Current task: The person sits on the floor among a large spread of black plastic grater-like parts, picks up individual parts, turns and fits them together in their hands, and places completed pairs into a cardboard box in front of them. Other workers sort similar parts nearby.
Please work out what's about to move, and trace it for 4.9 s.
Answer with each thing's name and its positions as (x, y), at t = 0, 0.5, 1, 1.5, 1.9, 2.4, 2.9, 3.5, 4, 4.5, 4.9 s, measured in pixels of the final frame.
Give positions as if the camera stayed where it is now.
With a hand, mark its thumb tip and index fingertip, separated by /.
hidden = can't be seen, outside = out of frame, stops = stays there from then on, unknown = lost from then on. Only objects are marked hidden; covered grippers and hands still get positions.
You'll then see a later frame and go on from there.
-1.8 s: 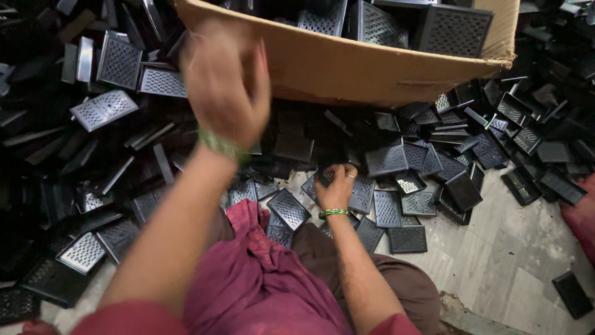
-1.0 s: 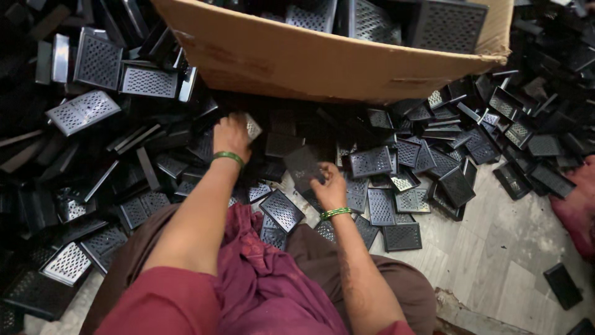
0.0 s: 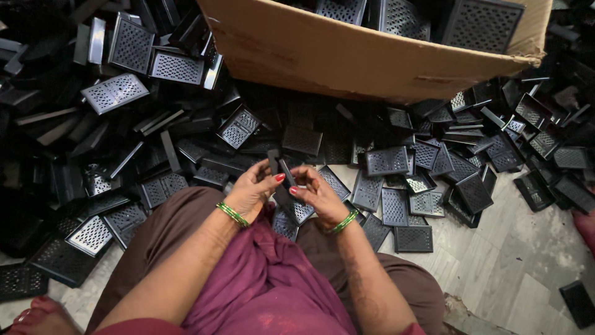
black plastic grater half: (287, 179) (314, 168) (313, 218) (319, 232) (354, 251) (416, 285) outside (299, 204) (318, 184) (293, 186) (292, 183)
black plastic grater half: (275, 172) (262, 176) (288, 207) (286, 219) hidden hidden hidden hidden hidden hidden hidden
perforated black grater plate: (239, 128) (239, 128) (239, 128) (239, 128) (239, 128) (230, 122) (288, 191) (277, 198) (293, 208) (280, 191) (280, 183)
left hand: (278, 179)/(276, 160) (265, 180)/(255, 161) (293, 234)/(277, 192) (296, 243)/(283, 201) (258, 167)/(238, 137) (242, 134)/(241, 126) (275, 201)/(277, 182) (292, 180)/(281, 170) (309, 204)/(284, 172) (290, 198)/(284, 160) (289, 197)/(285, 163)
right hand: (293, 191)/(292, 174) (316, 181)/(310, 165) (321, 220)/(310, 195) (332, 237)/(307, 214) outside outside outside/(495, 311) (300, 199)/(289, 199) (332, 175)/(306, 173) (293, 200)/(296, 166) (287, 199)/(294, 167)

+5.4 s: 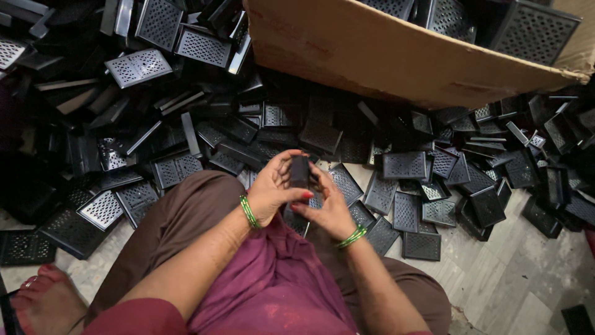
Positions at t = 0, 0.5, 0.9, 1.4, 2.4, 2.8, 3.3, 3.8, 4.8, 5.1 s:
black plastic grater half: (303, 175) (306, 182) (311, 188) (306, 160) (331, 164) (314, 157) hidden hidden hidden hidden
perforated black grater plate: (296, 175) (301, 182) (308, 189) (305, 161) (328, 162) (312, 155) (392, 111) (523, 39) stops
black plastic grater half: (345, 183) (345, 183) (345, 183) (345, 183) hidden hidden (336, 183) (338, 174) (329, 168) (327, 170)
left hand: (307, 197)/(301, 154) (310, 211)/(306, 161) (302, 181)/(307, 164) (298, 170)/(293, 155) (320, 175)/(310, 157) (294, 163)/(295, 161) unknown
right hand: (294, 208)/(308, 164) (299, 212)/(309, 172) (321, 173)/(318, 178) (338, 167)/(323, 165) (361, 160)/(345, 157) (327, 173)/(329, 162) (339, 169)/(348, 163) (334, 184)/(351, 169) (347, 158)/(323, 158) (339, 162)/(327, 146)

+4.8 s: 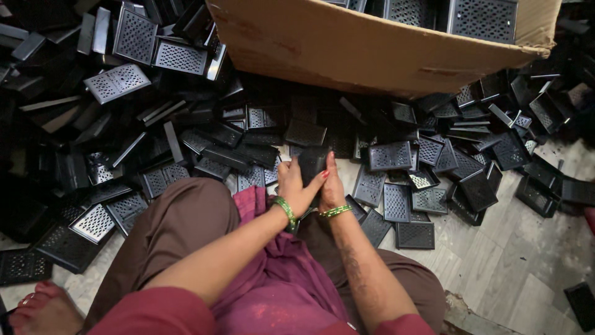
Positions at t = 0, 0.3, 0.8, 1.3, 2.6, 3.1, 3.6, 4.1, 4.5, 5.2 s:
perforated black grater plate: hidden hidden hidden hidden (298, 177) (307, 165) (300, 170) (294, 170) (293, 170) (296, 158)
black plastic grater half: (226, 158) (226, 158) (226, 158) (226, 158) (226, 158) (236, 161) (287, 160) (286, 169) (284, 167) (289, 157)
left hand: (322, 172)/(300, 158) (306, 170)/(293, 150) (299, 163)/(294, 147) (309, 163)/(299, 151) (308, 58)/(286, 18) (241, 156)/(242, 153) (294, 163)/(279, 153) (290, 169)/(288, 148) (287, 169)/(286, 148) (290, 180)/(286, 147)
right hand: (334, 154)/(310, 157) (323, 158)/(312, 143) (312, 163)/(307, 146) (318, 164)/(320, 142) (293, 193)/(309, 161) (308, 169)/(313, 151) (296, 178)/(299, 147) (292, 183)/(297, 149) (293, 184)/(297, 150) (291, 193)/(297, 154)

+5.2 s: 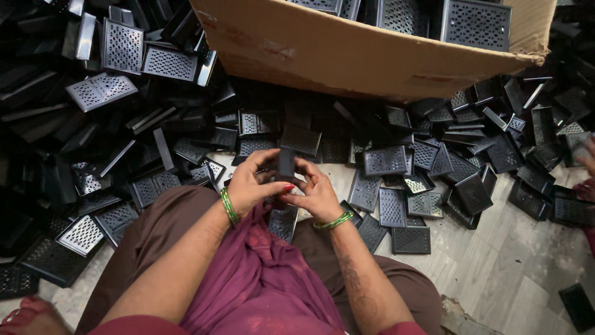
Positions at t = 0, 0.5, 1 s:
left hand: (284, 187)/(280, 153) (284, 169)/(280, 168) (279, 159)/(272, 168)
right hand: (286, 200)/(291, 160) (283, 183)/(302, 162) (303, 168)/(304, 170)

